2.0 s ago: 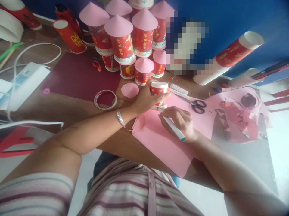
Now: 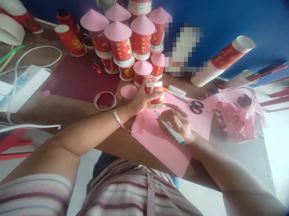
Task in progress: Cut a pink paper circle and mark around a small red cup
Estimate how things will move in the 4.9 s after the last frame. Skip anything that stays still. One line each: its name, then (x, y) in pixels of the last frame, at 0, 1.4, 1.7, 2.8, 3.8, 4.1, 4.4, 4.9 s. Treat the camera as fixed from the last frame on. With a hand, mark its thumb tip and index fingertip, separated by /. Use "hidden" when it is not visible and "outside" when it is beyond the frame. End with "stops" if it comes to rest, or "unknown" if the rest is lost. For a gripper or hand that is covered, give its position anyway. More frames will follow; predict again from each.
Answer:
left hand: (164, 92)/(157, 81) (164, 93)/(158, 88) (165, 94)/(159, 88) (166, 96)/(161, 89) (166, 96)/(160, 87) (167, 97)/(162, 88) stops
right hand: (158, 118)/(158, 122) (161, 114)/(162, 117) stops

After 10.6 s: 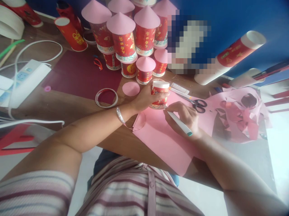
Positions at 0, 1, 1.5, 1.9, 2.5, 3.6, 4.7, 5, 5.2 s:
white marker with green end: (180, 123) (178, 130) (176, 128) (176, 127) (177, 126) (181, 128) (176, 126) (179, 125) (179, 128)
right hand: (167, 109)/(167, 113) (163, 115)/(163, 118) (163, 114)/(163, 118) (163, 114)/(162, 117) (165, 113)/(163, 115) (165, 113)/(166, 118) (164, 113)/(164, 116) (165, 113)/(165, 117) (165, 114)/(165, 118)

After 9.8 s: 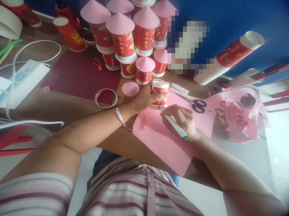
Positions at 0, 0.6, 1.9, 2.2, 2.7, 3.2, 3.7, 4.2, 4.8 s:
white marker with green end: (176, 127) (176, 129) (176, 127) (175, 127) (175, 128) (175, 127) (175, 125) (182, 128) (177, 129)
left hand: (170, 95)/(163, 85) (169, 94)/(164, 85) (170, 95)/(165, 87) (171, 95)/(164, 86) (170, 95)/(163, 84) (172, 95)/(165, 88) (171, 96)/(164, 84) (170, 94)/(164, 84) (165, 89)/(161, 83)

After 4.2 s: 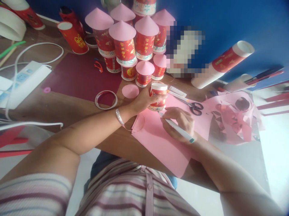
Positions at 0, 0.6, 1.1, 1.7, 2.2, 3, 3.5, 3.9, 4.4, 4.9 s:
white marker with green end: (179, 130) (175, 130) (175, 130) (175, 128) (174, 127) (173, 127) (174, 129) (174, 127) stops
left hand: (168, 96)/(163, 87) (163, 92)/(160, 86) (169, 95)/(164, 91) stops

